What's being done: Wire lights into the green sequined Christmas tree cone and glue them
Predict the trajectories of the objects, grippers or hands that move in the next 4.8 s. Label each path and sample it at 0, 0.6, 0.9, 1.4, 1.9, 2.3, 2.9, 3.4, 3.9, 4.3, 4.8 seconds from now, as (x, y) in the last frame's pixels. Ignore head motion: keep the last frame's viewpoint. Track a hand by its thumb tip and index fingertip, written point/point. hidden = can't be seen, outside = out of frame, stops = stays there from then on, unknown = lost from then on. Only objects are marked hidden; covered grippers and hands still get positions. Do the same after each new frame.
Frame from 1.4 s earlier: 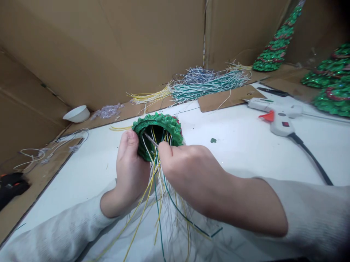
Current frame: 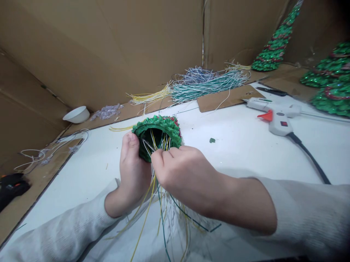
green Christmas tree cone with wires: (157, 135) (157, 135) (156, 134) (158, 135) (159, 135) (159, 135) (162, 137) (162, 138) (163, 140) stops
metal tweezers: (150, 147) (150, 152) (149, 149) (151, 147) (153, 148) (153, 152) (158, 156) (164, 158) (164, 183) (158, 157) (157, 158)
left hand: (132, 131)/(143, 132) (131, 131)/(143, 130) (131, 132)/(143, 132) (131, 133)/(143, 140) unknown
right hand: (171, 162)/(166, 170) (169, 167)/(165, 177) (170, 164)/(167, 174) (170, 158)/(167, 169) (173, 166)/(169, 173) (179, 170)/(168, 179) (165, 174)/(165, 167) (184, 190)/(183, 200) (184, 216)/(189, 223) (184, 178)/(178, 188) (183, 176)/(175, 185)

